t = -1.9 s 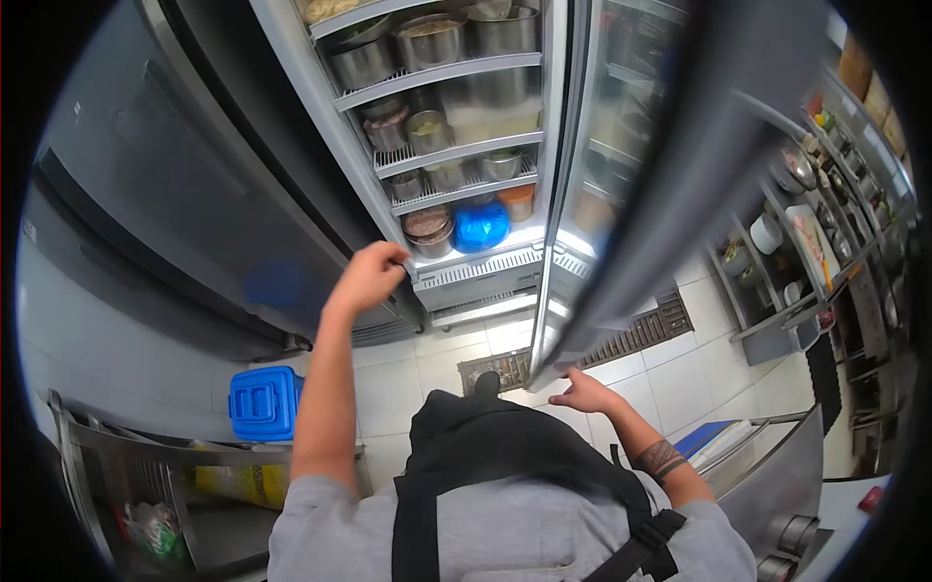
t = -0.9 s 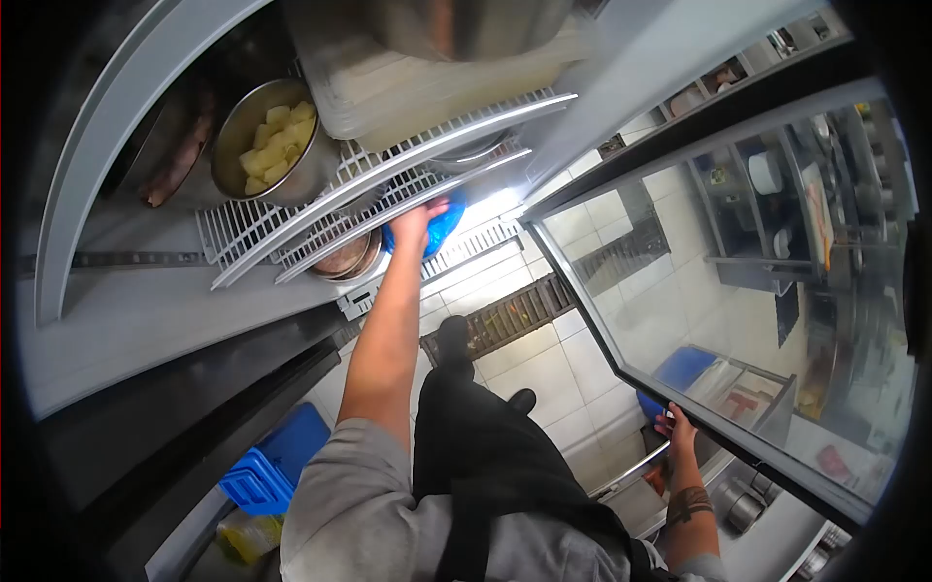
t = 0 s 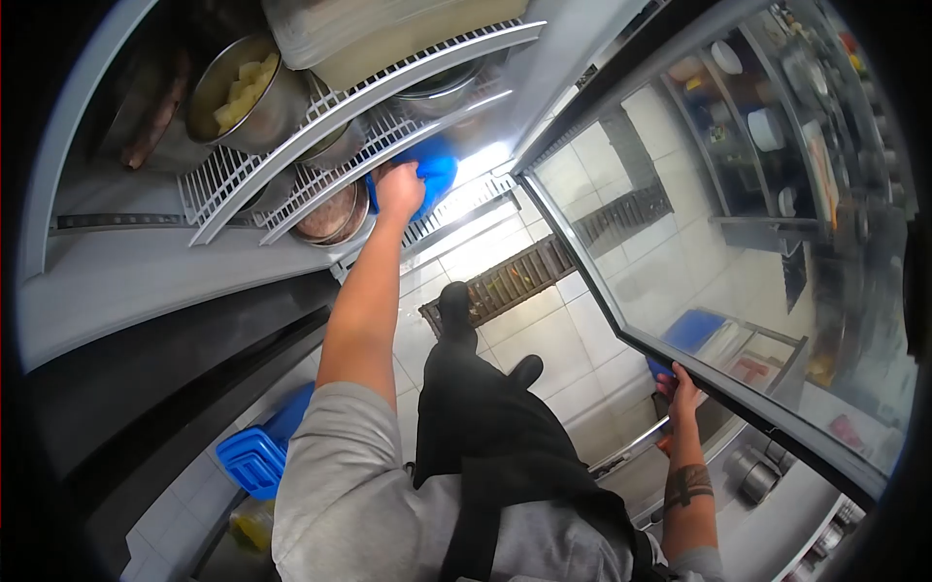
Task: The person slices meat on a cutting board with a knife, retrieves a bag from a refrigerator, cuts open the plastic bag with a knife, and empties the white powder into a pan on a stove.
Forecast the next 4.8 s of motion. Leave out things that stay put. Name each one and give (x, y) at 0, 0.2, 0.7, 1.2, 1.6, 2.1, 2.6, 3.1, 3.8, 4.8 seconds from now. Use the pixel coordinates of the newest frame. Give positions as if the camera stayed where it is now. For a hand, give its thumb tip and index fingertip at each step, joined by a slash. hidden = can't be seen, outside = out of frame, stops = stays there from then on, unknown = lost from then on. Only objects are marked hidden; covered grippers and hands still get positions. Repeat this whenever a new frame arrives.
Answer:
glass refrigerator door: (714, 240) (710, 249) (779, 240) (495, 19) (412, 54) (412, 54) (412, 54) hidden hidden hidden
blue plastic bag: (422, 178) (425, 187) (491, 317) (601, 455) (661, 424) (732, 274) (777, 96) (779, 16) (755, 5) (756, 6)
left hand: (420, 178)/(414, 168) (419, 198)/(423, 191) (480, 339)/(483, 333) (601, 473)/(601, 461) (674, 443)/(673, 428) (771, 278)/(751, 270) (794, 83)/(786, 80) (790, 11)/(785, 8) (764, 3)/(767, 5) (766, 2)/(768, 1)
right hand: (676, 363)/(677, 362) (674, 364)/(675, 363) (703, 378)/(718, 363) (671, 475)/(682, 453) (670, 481)/(668, 472) (723, 397)/(721, 399) (749, 291)/(747, 290) (812, 81)/(804, 82) (768, 5)/(762, 11) (769, 7)/(769, 7)

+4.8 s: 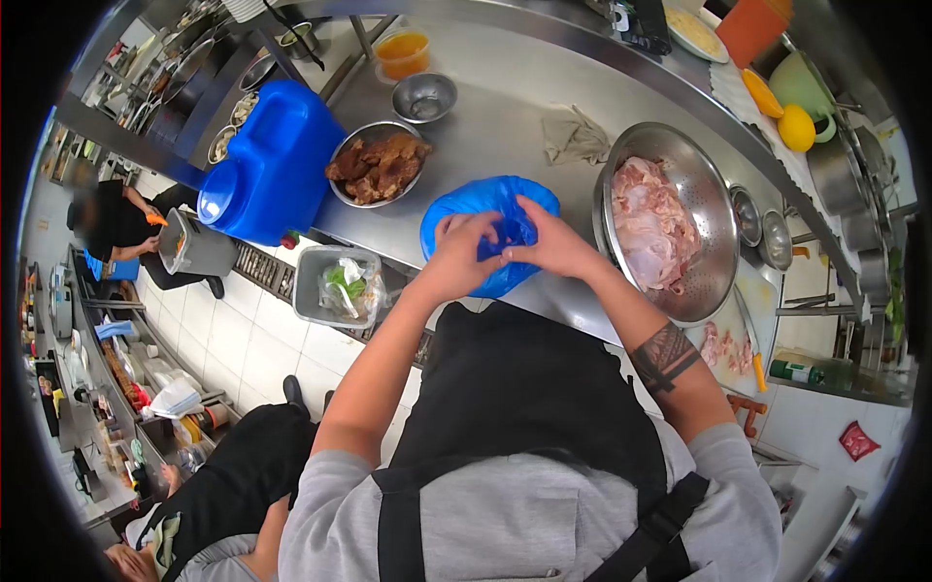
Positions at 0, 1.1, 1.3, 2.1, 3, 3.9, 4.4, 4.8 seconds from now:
blue plastic bag: (491, 230) (480, 234) (491, 228) (458, 244) (456, 249) (490, 227) (484, 222) (484, 222)
knotted bag of white powder: hidden (468, 235) (459, 246) (463, 239) (461, 242) (470, 263) (471, 278) (466, 274)
left hand: (495, 243)/(497, 224) (439, 272)/(415, 219) (432, 276)/(415, 223) (441, 276)/(426, 247) (430, 275)/(432, 267) (430, 214)/(436, 214) (446, 266)/(441, 253) (449, 259)/(437, 246)
right hand: (510, 238)/(514, 198) (516, 243)/(500, 209) (490, 267)/(481, 229) (491, 219)/(477, 214) (486, 213)/(473, 208) (510, 290)/(496, 280) (487, 275)/(489, 229) (476, 258)/(479, 234)

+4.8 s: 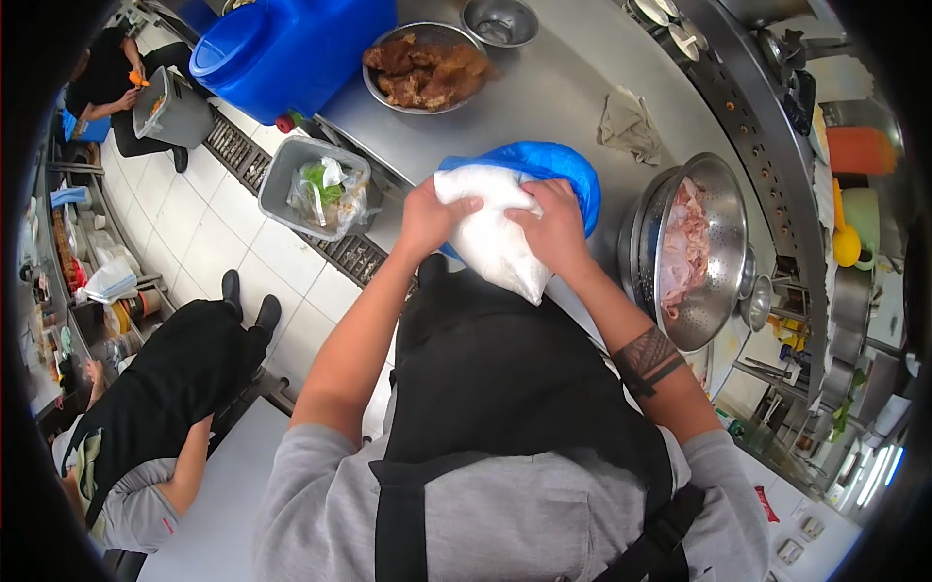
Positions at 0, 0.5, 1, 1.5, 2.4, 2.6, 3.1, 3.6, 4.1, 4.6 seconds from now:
blue plastic bag: (546, 182) (546, 182) (546, 182) (569, 186) (551, 189) (548, 185) (537, 189) (522, 240) stops
knotted bag of white powder: (492, 226) (487, 208) (505, 189) (512, 188) (433, 167) (431, 165) (431, 163) (431, 165) (466, 182) (519, 148)
left hand: (479, 203)/(466, 182) (480, 226)/(445, 172) (476, 188)/(470, 167) (507, 219)/(552, 185) (379, 144)/(385, 134) (372, 149)/(381, 139) (375, 149)/(381, 140) (377, 150)/(388, 138) (424, 143)/(451, 137) (428, 134)/(458, 131)
right hand: (511, 214)/(524, 189) (511, 187)/(518, 177) (532, 209)/(551, 165) (539, 255)/(564, 199) (541, 242)/(557, 215) (547, 204)/(559, 180) (572, 190)/(571, 189) (476, 195)/(488, 161) (489, 150)/(496, 142) (607, 91)/(593, 88)

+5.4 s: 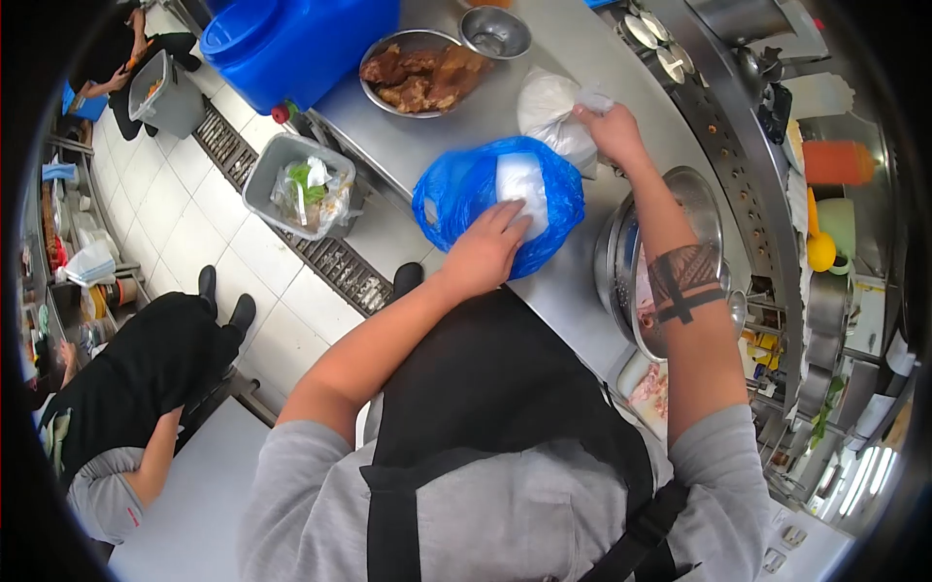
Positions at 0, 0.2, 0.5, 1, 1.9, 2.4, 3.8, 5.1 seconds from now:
blue plastic bag: (495, 204) (501, 202) (508, 198) (509, 202) (511, 294) stops
knotted bag of white powder: (556, 119) (556, 119) (551, 116) (549, 114) (559, 109) (554, 150) (460, 139) (425, 177)
left hand: (521, 254)/(527, 227) (512, 238)/(527, 211) (509, 244)/(523, 214) (507, 245)/(523, 212) (451, 269)/(454, 259) (488, 149)/(519, 137) (522, 237)/(508, 160) (358, 94)/(397, 94)
right hand: (576, 109)/(587, 108) (589, 132)/(594, 120) (577, 146)/(576, 134) (573, 141)/(572, 134) (567, 95)/(571, 98) (649, 81)/(625, 73) (554, 182)/(544, 111) (494, 118)/(467, 95)

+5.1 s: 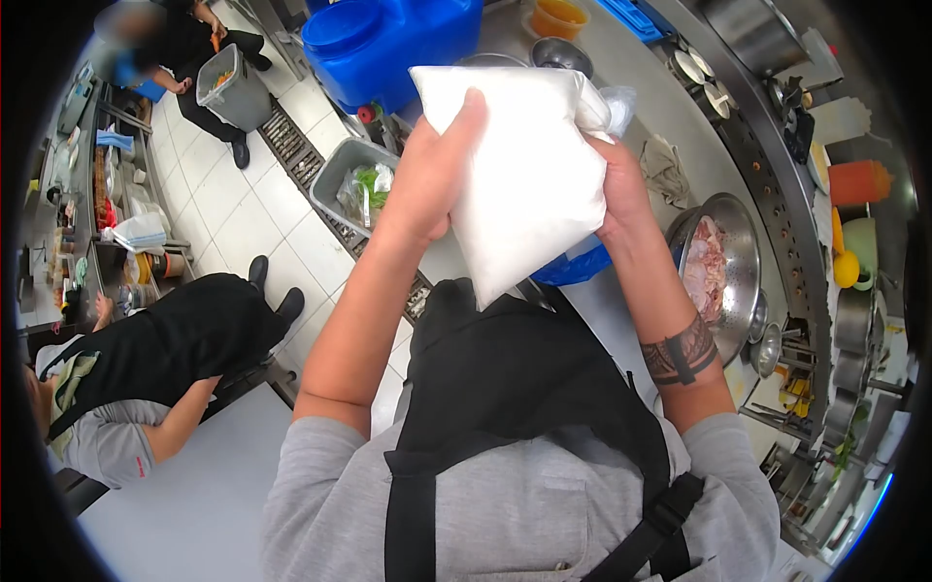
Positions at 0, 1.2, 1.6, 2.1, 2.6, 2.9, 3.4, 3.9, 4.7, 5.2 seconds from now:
knotted bag of white powder: (517, 172) (480, 179) (463, 188) (500, 192) (497, 206) (489, 212) (454, 220) (505, 230) (608, 434) (595, 563)
left hand: (477, 94)/(499, 101) (413, 144)/(441, 131) (400, 155)/(430, 132) (474, 236)/(465, 150) (449, 218)/(426, 101) (396, 176)/(439, 131) (347, 192)/(411, 141) (352, 208)/(468, 156) (591, 461)/(587, 425) (587, 581)/(591, 550)
right hand: (574, 131)/(551, 111) (519, 209)/(503, 153) (520, 224)/(508, 154) (563, 212)/(560, 156) (562, 235)/(555, 182) (569, 243)/(561, 194) (529, 258)/(523, 200) (577, 151)/(544, 138) (676, 411)/(654, 386) (639, 561)/(633, 543)

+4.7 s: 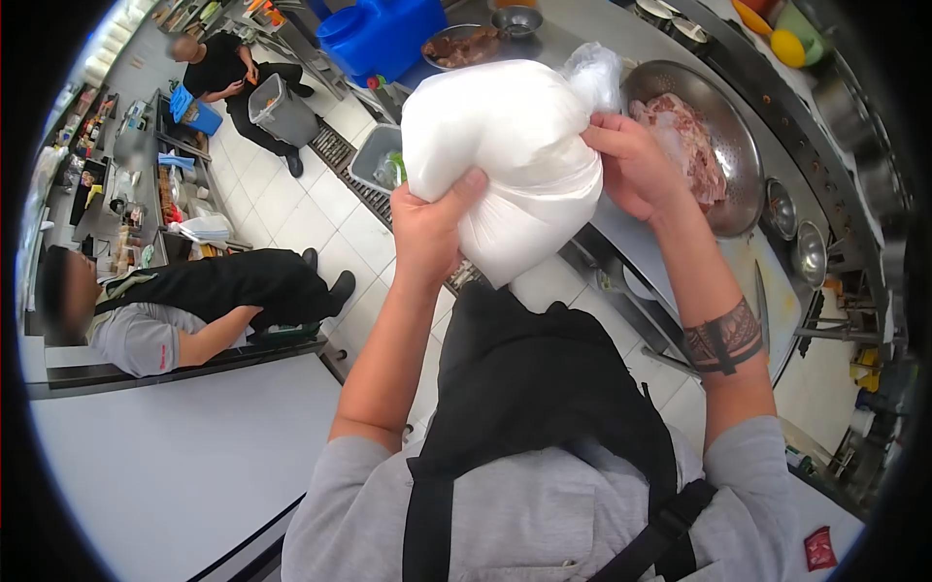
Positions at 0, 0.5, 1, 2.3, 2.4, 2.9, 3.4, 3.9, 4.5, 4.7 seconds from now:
knotted bag of white powder: (502, 163) (515, 336) (578, 520) (824, 466) (839, 453) (860, 392) (884, 288) (856, 221) (847, 220) (844, 232)
left hand: (478, 174)/(471, 148) (518, 391)/(501, 300) (556, 532)/(583, 465) (819, 464)/(823, 451) (832, 446)/(833, 438) (855, 362)/(852, 367) (856, 308)/(854, 307) (868, 271)/(865, 268) (868, 259)/(864, 257) (865, 271)/(861, 268)
right hand: (573, 131)/(550, 128) (590, 337)/(568, 295) (616, 542)/(619, 505) (827, 482)/(830, 474) (845, 470)/(848, 463) (872, 397)/(873, 388) (888, 280)/(889, 279) (858, 215)/(857, 211) (849, 211)/(844, 209) (845, 224)/(840, 220)

